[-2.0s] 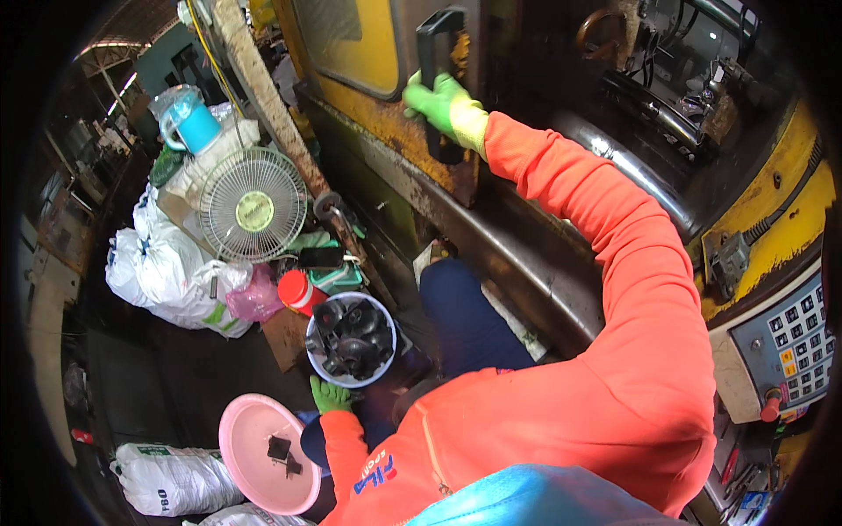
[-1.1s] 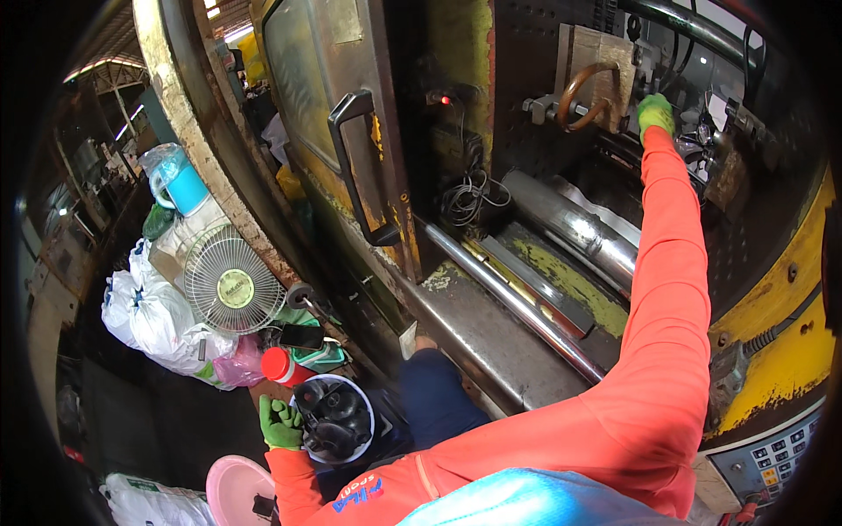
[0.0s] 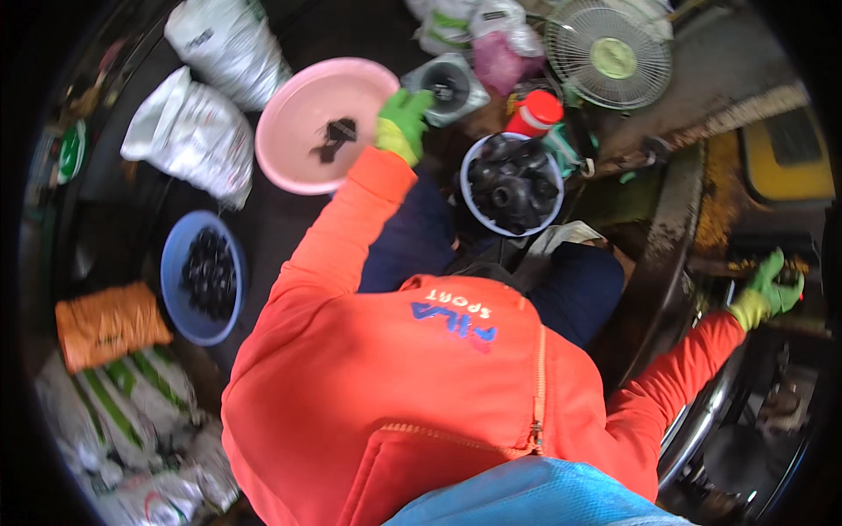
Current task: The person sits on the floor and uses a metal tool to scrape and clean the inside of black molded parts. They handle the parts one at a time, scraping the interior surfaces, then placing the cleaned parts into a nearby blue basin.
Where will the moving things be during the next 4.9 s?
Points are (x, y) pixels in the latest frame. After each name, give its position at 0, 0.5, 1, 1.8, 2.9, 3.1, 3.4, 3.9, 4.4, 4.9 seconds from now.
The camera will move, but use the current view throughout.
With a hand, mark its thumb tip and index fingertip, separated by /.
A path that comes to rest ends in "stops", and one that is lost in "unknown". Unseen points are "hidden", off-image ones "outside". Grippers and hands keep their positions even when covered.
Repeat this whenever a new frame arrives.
yellow sliding machine door with window: (776, 178) (772, 184) (787, 248) (802, 372) stops
black molded part with square flange: (445, 88) (376, 129) (337, 158) stops
left hand: (432, 103)/(429, 98) (334, 155)/(330, 148) (502, 249)/(504, 258) (463, 234)/(452, 239) (458, 224)/(449, 235) stops
right hand: (777, 245)/(789, 254) (746, 226)/(755, 235) (737, 306)/(754, 322) (728, 440)/(738, 440) (723, 449)/(732, 449) (721, 447)/(731, 445) (718, 454)/(728, 449) (713, 455)/(723, 453) (712, 455)/(723, 456) (710, 461)/(722, 459)

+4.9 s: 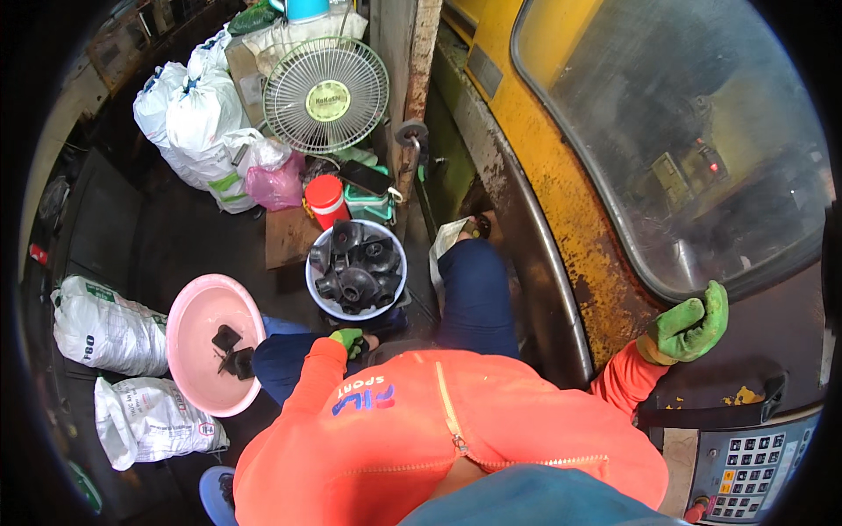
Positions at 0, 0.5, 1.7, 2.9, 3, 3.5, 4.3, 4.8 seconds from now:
black molded part with square flange: (357, 285) (357, 285) (359, 273) (387, 283) (384, 286) (396, 308) (390, 294) (400, 321)
left hand: (361, 328)/(362, 340) (368, 327)/(368, 337) (365, 287)/(345, 269) (406, 290)/(379, 255) (405, 291)/(381, 258) (408, 328)/(407, 288) (409, 303)/(397, 267) (412, 339)/(419, 305)
right hand: (705, 303)/(715, 287) (481, 172)/(482, 160) (441, 190)/(435, 189) (377, 295)/(369, 261) (375, 303)/(366, 265) (399, 326)/(375, 298) (391, 303)/(373, 269) (404, 340)/(377, 313)

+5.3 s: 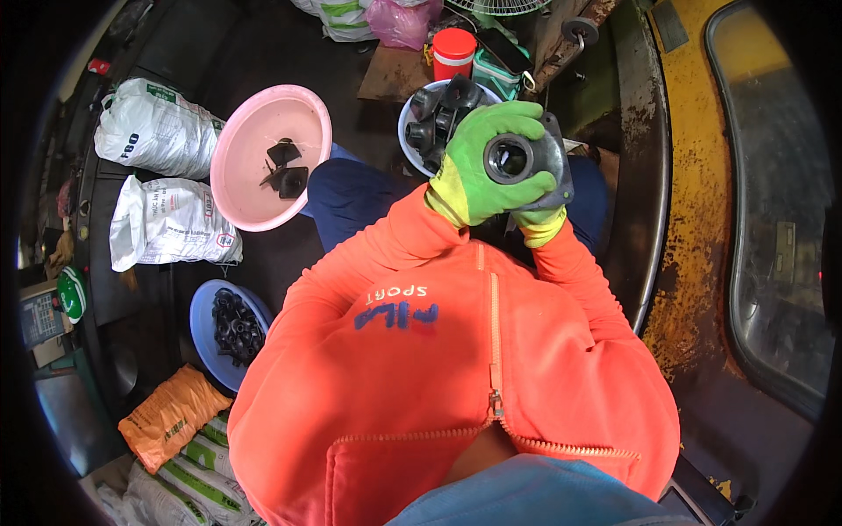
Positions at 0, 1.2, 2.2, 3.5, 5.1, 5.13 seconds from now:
black molded part with square flange: (521, 160) (511, 155) (509, 154) (481, 137) (441, 132) (443, 133)
left hand: (540, 191)/(534, 131) (528, 178)/(530, 129) (510, 182)/(531, 123) (401, 101)/(431, 63) (442, 145)/(438, 91) (444, 147)/(439, 93)
right hand: (499, 160)/(506, 122) (499, 168)/(513, 138) (507, 163)/(493, 123) (519, 126)/(498, 119) (478, 161)/(457, 161) (480, 160)/(459, 163)

